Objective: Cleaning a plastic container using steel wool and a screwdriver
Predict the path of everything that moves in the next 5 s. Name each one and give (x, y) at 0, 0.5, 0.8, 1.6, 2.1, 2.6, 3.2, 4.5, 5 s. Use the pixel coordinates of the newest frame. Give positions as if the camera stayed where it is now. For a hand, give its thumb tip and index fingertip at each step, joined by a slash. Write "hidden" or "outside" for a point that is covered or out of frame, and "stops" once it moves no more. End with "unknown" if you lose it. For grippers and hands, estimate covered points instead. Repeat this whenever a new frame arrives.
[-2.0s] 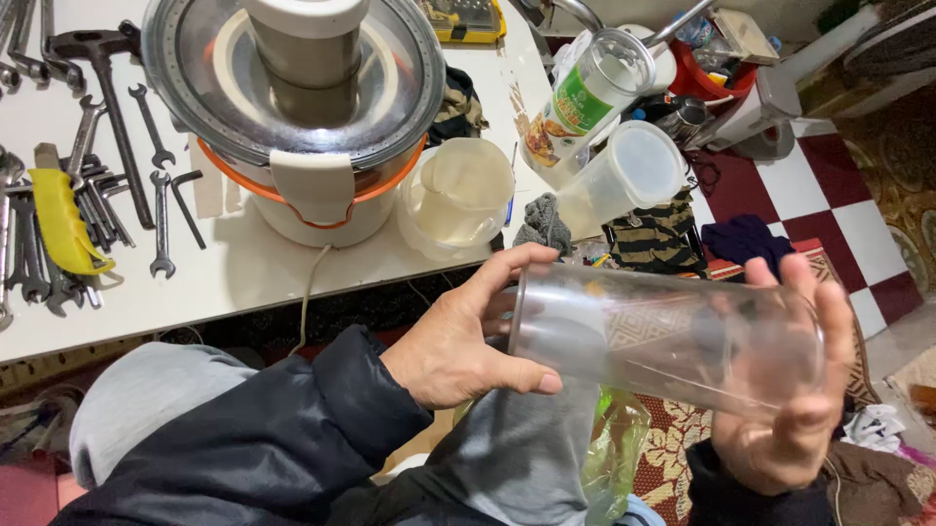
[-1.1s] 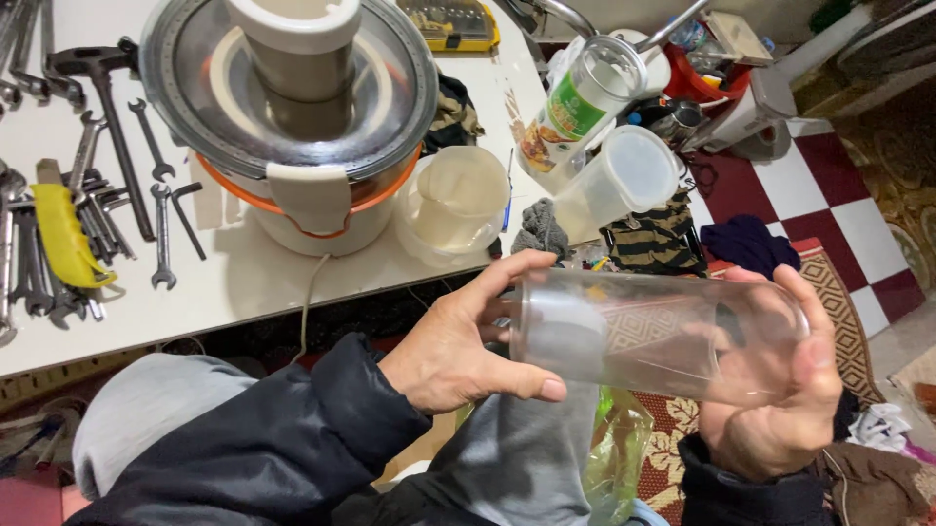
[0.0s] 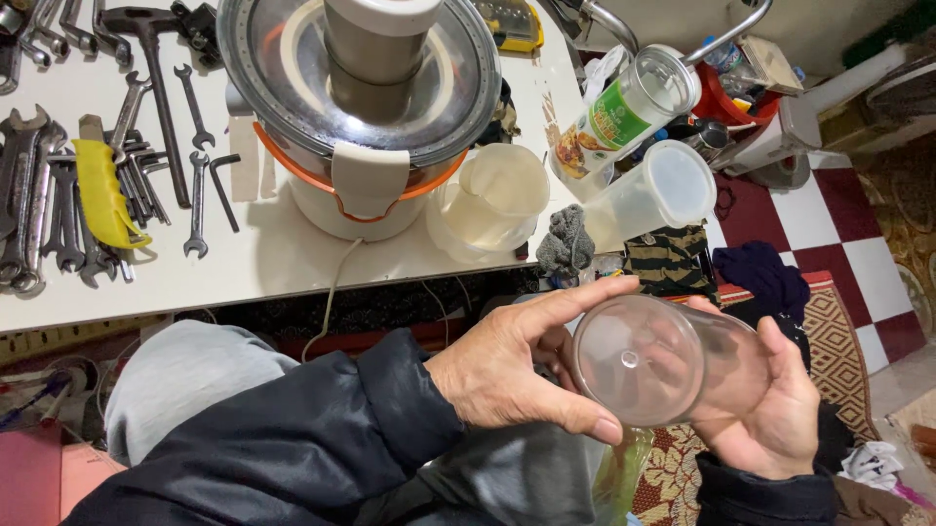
clear plastic pitcher: (665, 361) (736, 370) (709, 327) (711, 300) (714, 305) (713, 310) (727, 307) (702, 299) (741, 287)
left hand: (597, 438)/(632, 292) (595, 440)/(626, 342) (599, 440)/(612, 310) (615, 432)/(597, 267) (599, 441)/(620, 294) (590, 414)/(609, 319) (590, 346)/(612, 317) (588, 326)/(615, 325) (545, 289)/(559, 259)
right hand: (767, 325)/(694, 305) (909, 394)/(877, 271) (847, 358)/outside (728, 365)/(732, 240) (776, 359)/(720, 237) (778, 359)/(723, 238) (816, 361)/(721, 238) (797, 309)/(700, 269) (853, 299)/(786, 250)

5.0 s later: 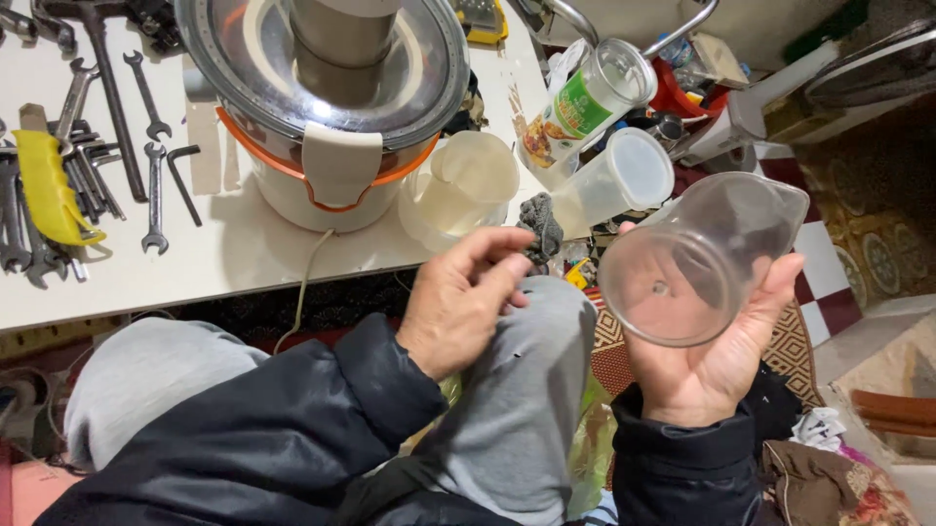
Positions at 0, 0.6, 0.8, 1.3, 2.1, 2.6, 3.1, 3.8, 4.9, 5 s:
clear plastic pitcher: (699, 260) (697, 251) (699, 250) (711, 250) (714, 254) (713, 255) (709, 255) (668, 256) (647, 285) (648, 277)
left hand: (519, 272)/(530, 243) (527, 265)/(538, 262) (527, 266)/(537, 264) (530, 272)/(538, 267) (531, 275)/(541, 273) (532, 277)/(542, 275) (531, 279)/(539, 276) (570, 323)/(579, 267) (562, 386)/(581, 293) (576, 400)/(584, 284)
right hand: (796, 264)/(737, 224) (801, 247)/(724, 211) (811, 247)/(751, 240) (818, 257)/(758, 229) (816, 258)/(756, 230) (817, 257)/(761, 234) (814, 259)/(757, 232) (727, 291)/(667, 215) (743, 319)/(673, 217) (720, 323)/(676, 225)

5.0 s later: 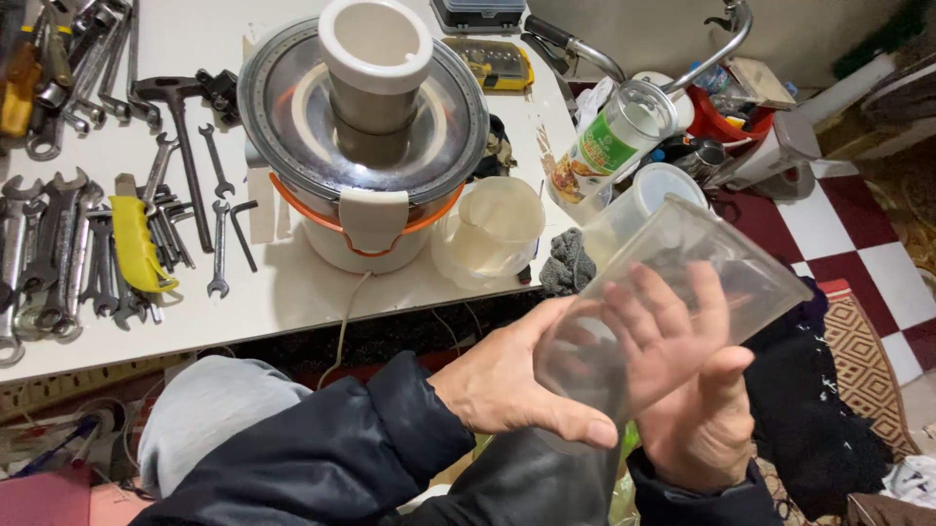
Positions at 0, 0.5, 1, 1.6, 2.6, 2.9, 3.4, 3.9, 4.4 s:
clear plastic pitcher: (665, 314) (526, 305) (482, 325) (468, 326) (488, 344) (488, 340) (511, 318) (514, 314) (491, 342)
yellowish translucent beaker: (494, 225) (494, 225) (494, 225) (595, 179) (494, 340) (500, 334) (538, 297) (534, 303) (498, 335)
left hand: (594, 435)/(605, 319) (514, 417)/(494, 288) (471, 423)/(453, 309) (457, 418)/(429, 300) (449, 437)/(442, 315) (450, 439)/(441, 313) (426, 366)/(427, 282) (467, 431)/(469, 322) (461, 448)/(450, 334)
right hand: (737, 360)/(694, 261) (577, 278)/(574, 240) (550, 258)/(539, 236) (653, 232)/(664, 201) (563, 393)/(535, 377) (544, 428)/(512, 350) (609, 346)/(607, 305) (600, 339)/(595, 301) (558, 355)/(540, 347)

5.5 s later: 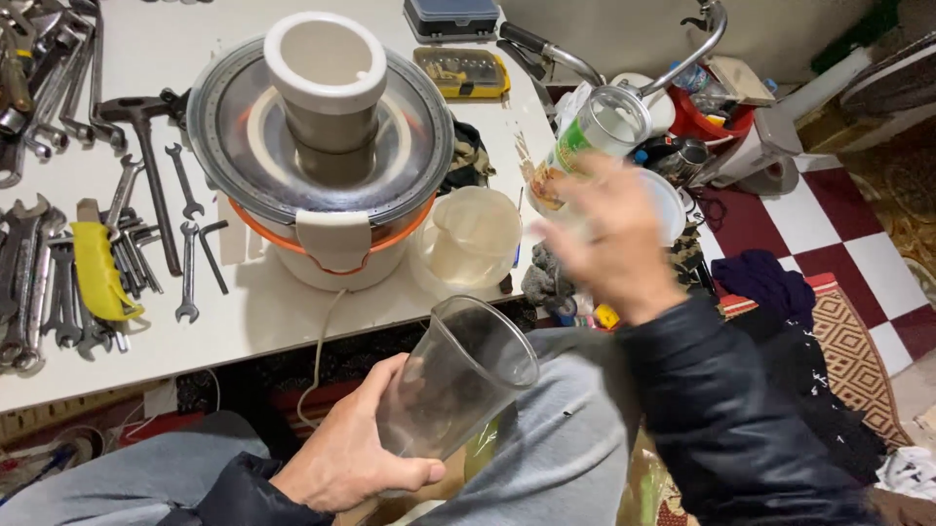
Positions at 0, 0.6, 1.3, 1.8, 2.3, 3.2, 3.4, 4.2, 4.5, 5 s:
clear plastic pitcher: (456, 377) (457, 381) (458, 384) (465, 386) (470, 382) (474, 393) (480, 402) (458, 386) (458, 389) (462, 395)
round translucent plastic lid: (661, 209) (652, 185) (634, 95) (606, 99) (575, 116) stops
frosted white plastic beaker: (615, 227) (615, 227) (615, 227) (615, 227) (615, 227) (657, 323) (613, 330) (600, 244) (512, 187) (475, 193)
left hand: (433, 478)/(419, 363) (435, 480)/(420, 366) (439, 478)/(425, 366) (449, 478)/(434, 364) (440, 477)/(433, 363) (449, 482)/(431, 361) (446, 491)/(433, 369) (441, 478)/(406, 371) (441, 484)/(408, 379) (442, 490)/(406, 380)
right hand: (541, 229)/(552, 185) (619, 213)/(669, 145) (602, 133)/(647, 71) (584, 136)/(612, 72) (683, 263)/(653, 214) (716, 327)/(722, 269) (664, 340)/(663, 282) (696, 195)/(690, 187) (540, 138)/(549, 152) (479, 144)/(485, 154)

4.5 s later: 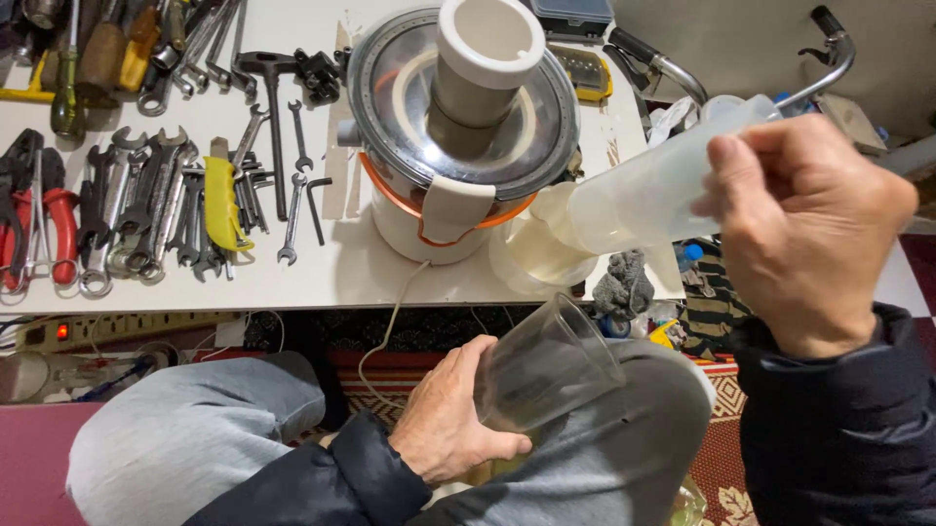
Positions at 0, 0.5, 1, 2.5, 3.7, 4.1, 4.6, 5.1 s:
clear plastic pitcher: (546, 365) (546, 371) (548, 374) (543, 377) (538, 376) (292, 249) (320, 203) (303, 188)
frosted white plastic beaker: (665, 183) (617, 183) (609, 186) (703, 252) (738, 284) (712, 302) (690, 316) (673, 328)
left hand: (520, 448)/(496, 348) (518, 454)/(493, 348) (520, 454)/(495, 349) (519, 452)/(492, 349) (503, 459)/(491, 352) (382, 340)/(287, 243) (377, 270)/(291, 202) (365, 291)/(264, 241)
right hand: (720, 140)/(727, 154) (647, 138)/(652, 147) (632, 135)/(641, 144) (667, 339)/(669, 333) (720, 392)/(725, 372) unknown

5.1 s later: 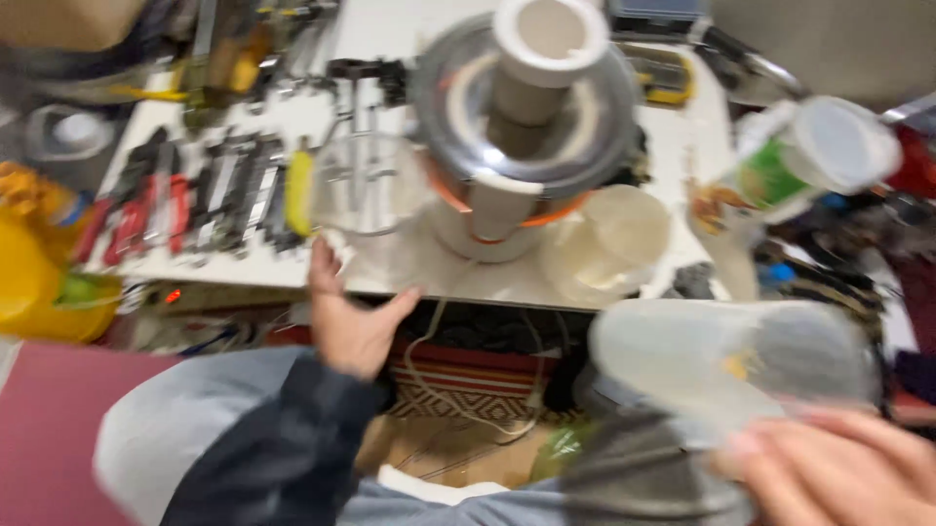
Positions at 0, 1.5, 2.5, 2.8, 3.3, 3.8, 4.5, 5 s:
frosted white plastic beaker: (739, 365) (535, 424) (556, 433) (538, 436) (525, 435) (528, 431) (534, 432) (537, 431)
gray steel wool pad: (690, 282) (731, 306) (531, 417) (513, 412) (503, 407) (503, 404) (507, 406) (511, 406)
black and red screwdriver: (607, 307) (607, 307) (607, 307) (607, 307) (607, 307) (633, 309) (691, 276) hidden
left hand: (418, 298)/(336, 247) (467, 335)/(526, 352) (483, 344)/(532, 357) (473, 342)/(531, 356) stops
right hand: (732, 453)/(737, 458) (757, 332)/(750, 291) (603, 495)/(600, 427) (694, 336)/(687, 308) (666, 288)/(665, 275) (625, 311)/(650, 289) (749, 292)/(740, 288) unknown

